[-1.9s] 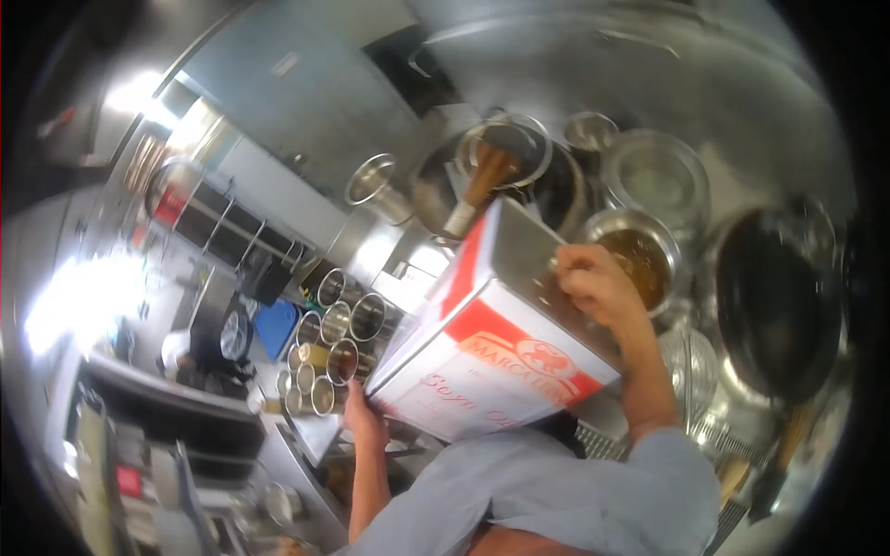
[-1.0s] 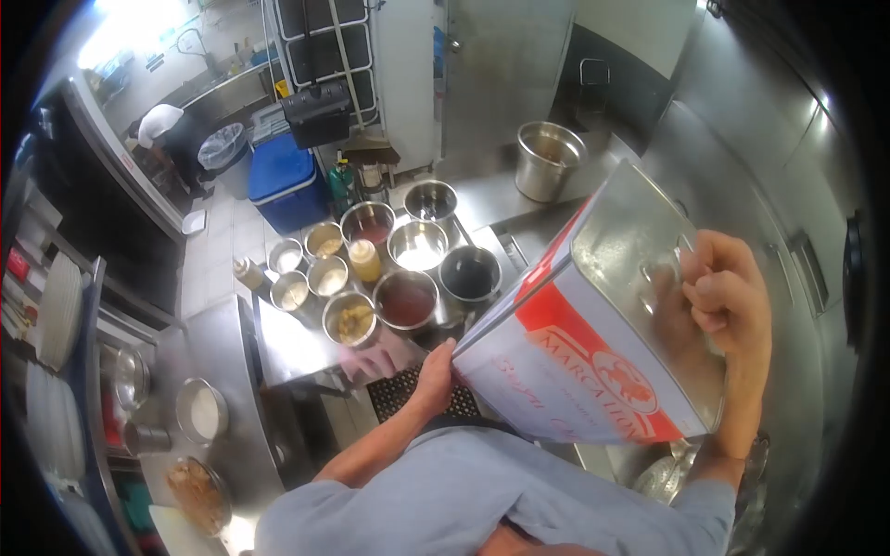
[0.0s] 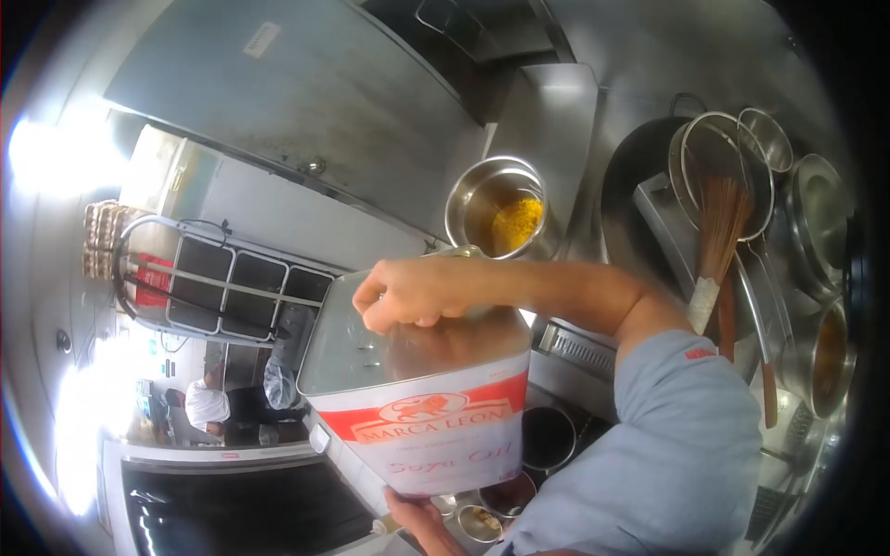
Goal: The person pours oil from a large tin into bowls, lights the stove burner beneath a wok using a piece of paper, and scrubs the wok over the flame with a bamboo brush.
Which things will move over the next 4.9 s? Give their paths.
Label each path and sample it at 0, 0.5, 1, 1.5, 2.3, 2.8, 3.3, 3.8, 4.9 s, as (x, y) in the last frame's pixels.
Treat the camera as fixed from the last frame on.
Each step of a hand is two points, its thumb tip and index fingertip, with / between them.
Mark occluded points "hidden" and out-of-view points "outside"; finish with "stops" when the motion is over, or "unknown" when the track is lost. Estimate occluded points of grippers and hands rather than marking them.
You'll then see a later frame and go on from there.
large red and white soya oil tin: (420, 382) (425, 360) (421, 356) (426, 359) (426, 353) (425, 356) (427, 356) (432, 358) outside
left hand: (384, 489)/(392, 473) (353, 469)/(374, 453) (333, 467)/(356, 455) (327, 474)/(357, 469) (324, 471)/(352, 467) (318, 476)/(350, 484) (321, 474)/(349, 472) (369, 464)/(387, 450) outside/(579, 544)
right hand: (386, 328)/(398, 329) (426, 246)/(438, 248) (437, 226)/(451, 225) (436, 219)/(446, 220) (442, 215)/(451, 218) (444, 212)/(450, 219) (440, 214)/(448, 221) (428, 239)/(440, 239) unknown

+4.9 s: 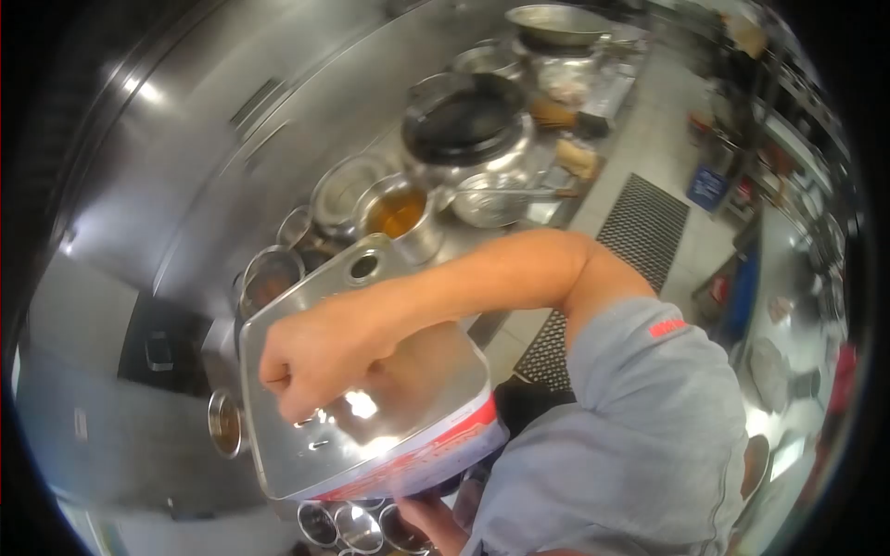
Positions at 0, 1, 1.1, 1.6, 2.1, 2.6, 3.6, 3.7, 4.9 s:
large red and white soya oil tin: (373, 386) (774, 220) (786, 224) (810, 244) (800, 217) (805, 236) stops
deep stainless steel pot: hidden hidden hidden hidden hidden (435, 467) (435, 467) (435, 467) (460, 454)
left hand: (407, 483)/(400, 471) (697, 220)/(704, 226) (716, 211)/(723, 219) (761, 210)/(760, 220) (761, 216)/(764, 219) (718, 274)/(716, 279) (569, 436)/(570, 439) (560, 453)/(564, 453) (467, 471)/(462, 483)
right hand: (310, 412)/(326, 404) (805, 166)/(809, 173) (815, 164)/(818, 170) (831, 177)/(832, 180) (829, 180)/(832, 181) (665, 319)/(660, 322) (494, 387)/(494, 385) (497, 387)/(496, 387) (455, 442)/(453, 439)

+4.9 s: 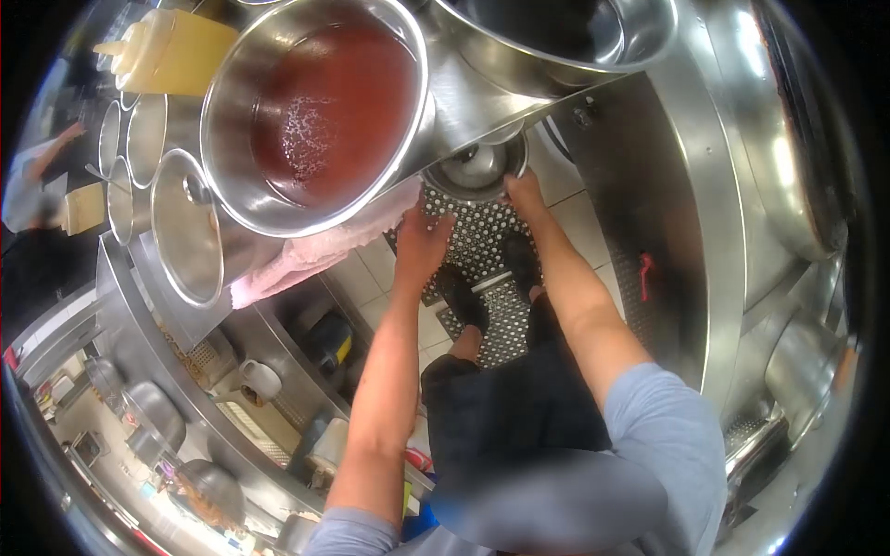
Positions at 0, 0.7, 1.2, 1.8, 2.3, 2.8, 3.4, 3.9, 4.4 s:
deep stainless steel pot: (476, 167) (478, 248) (469, 250) (469, 250) (469, 250) (469, 248) (422, 332) (297, 481) outside
small steel bowl: hidden (479, 185) (483, 189) (368, 201) hidden hidden hidden hidden hidden
dark bottle with yellow cap: hidden (469, 251) (453, 259) (331, 310) hidden hidden hidden hidden hidden
left hand: (455, 219)/(425, 189) (476, 270)/(460, 252) (456, 271)/(443, 270) (335, 323)/(321, 324) (321, 226)/(308, 216) (340, 187)/(327, 180) (410, 456)/(395, 438) outside/(299, 555) outside
right hand: (504, 175)/(507, 169) (508, 231)/(518, 227) (495, 187)/(505, 177) (384, 186)/(388, 176) (369, 187)/(369, 191) (471, 220)/(484, 199) (448, 355)/(459, 348) outside/(260, 538) outside

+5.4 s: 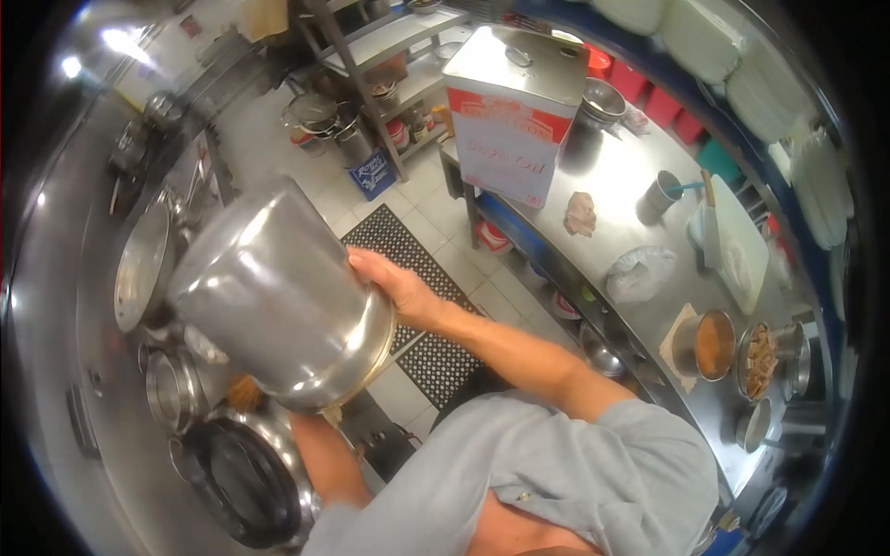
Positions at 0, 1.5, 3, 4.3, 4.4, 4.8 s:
large red and white soya oil tin: (512, 118) (522, 123) (596, 195) (353, 145) (352, 137) (360, 116)
deep stainless steel pot: (285, 295) (381, 160) (502, 113) stops
left hand: (270, 329)/(269, 326) (344, 178)/(356, 186) (511, 242)/(523, 249) (233, 141)/(257, 158) (229, 120)/(255, 147) (220, 73)/(233, 107)
right hand: (365, 301)/(352, 258) (511, 50)/(510, 49) (596, 119)/(602, 132) (446, 43)/(441, 53) (454, 41)/(449, 51) (469, 36)/(463, 45)

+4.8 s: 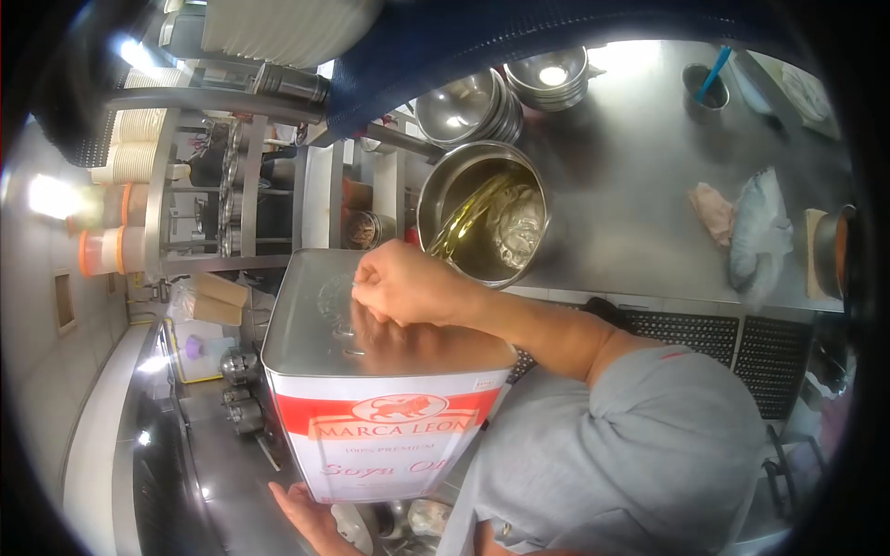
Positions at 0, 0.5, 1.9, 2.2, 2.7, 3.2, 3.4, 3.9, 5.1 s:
left hand: (267, 485)/(303, 486) (256, 494)/(294, 499) (239, 509)/(274, 502) (231, 510)/(272, 508) (225, 509)/(248, 500) (216, 507)/(239, 495) (216, 509)/(239, 498) (216, 513)/(246, 509) (242, 508)/(279, 507)
right hand: (358, 291)/(370, 305) (360, 286)/(372, 299) (375, 268)/(382, 279) (376, 265)/(384, 276) (383, 256)/(390, 268) (386, 251)/(393, 264) (386, 254)/(392, 267) (386, 252)/(393, 263) (373, 266)/(382, 277)

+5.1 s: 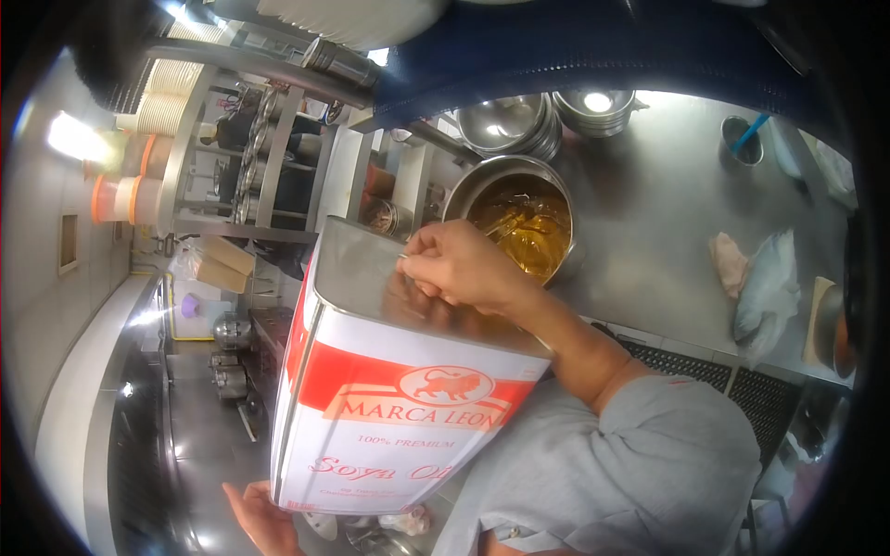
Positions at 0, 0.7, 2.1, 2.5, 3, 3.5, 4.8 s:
large red and white soya oil tin: (400, 375) (426, 349) (485, 335) (461, 332) (428, 327) (409, 316) (409, 316)
deep stainless steel pot: (510, 220) (510, 220) (510, 220) (510, 220) hidden hidden (509, 252)
left hand: (226, 482)/(263, 486) (366, 435)/(379, 428) (456, 449)/(471, 451) (427, 431)/(445, 431) (425, 425)/(438, 428) (430, 429)/(441, 431) (444, 288)/(450, 273)
right hand: (404, 264)/(410, 276) (344, 343)/(360, 336) (465, 344)/(474, 337) (450, 345)/(456, 340) (412, 331)/(417, 330) (416, 341)/(424, 340) (563, 252)/(565, 246)

